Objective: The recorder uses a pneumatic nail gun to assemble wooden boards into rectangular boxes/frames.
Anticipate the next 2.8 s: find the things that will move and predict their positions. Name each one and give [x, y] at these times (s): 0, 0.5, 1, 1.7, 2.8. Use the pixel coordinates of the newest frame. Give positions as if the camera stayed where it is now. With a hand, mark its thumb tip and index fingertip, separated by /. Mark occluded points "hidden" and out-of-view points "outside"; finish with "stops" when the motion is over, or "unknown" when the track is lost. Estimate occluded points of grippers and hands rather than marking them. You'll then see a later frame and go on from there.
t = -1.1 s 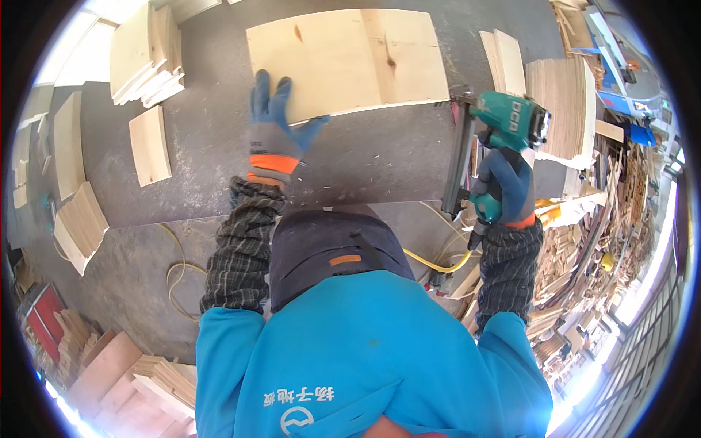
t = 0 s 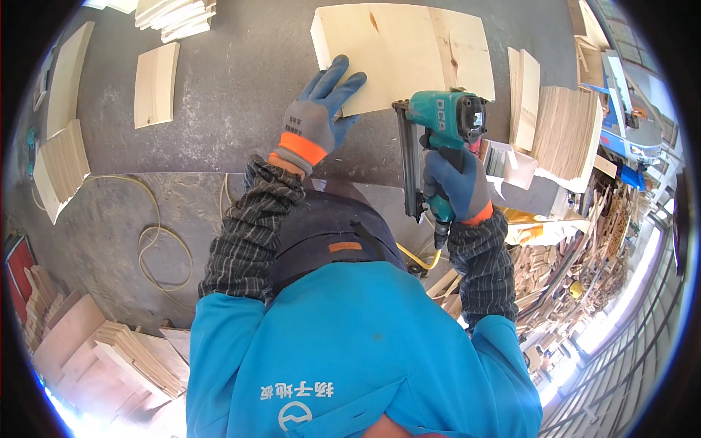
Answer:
light wooden box with knots: [403, 57] [402, 55] [401, 54] [399, 53] [360, 39]
teal pneumatic nail gun: [438, 137] [437, 142] [424, 139] [408, 139] [444, 139]
left hand: [354, 109]/[365, 77] [355, 109]/[365, 77] [354, 110]/[365, 76] [353, 112]/[366, 77] [316, 54]/[278, 45]
right hand: [432, 154]/[426, 147] [430, 161]/[423, 152] [414, 159]/[408, 149] [405, 164]/[397, 150] [433, 151]/[458, 141]

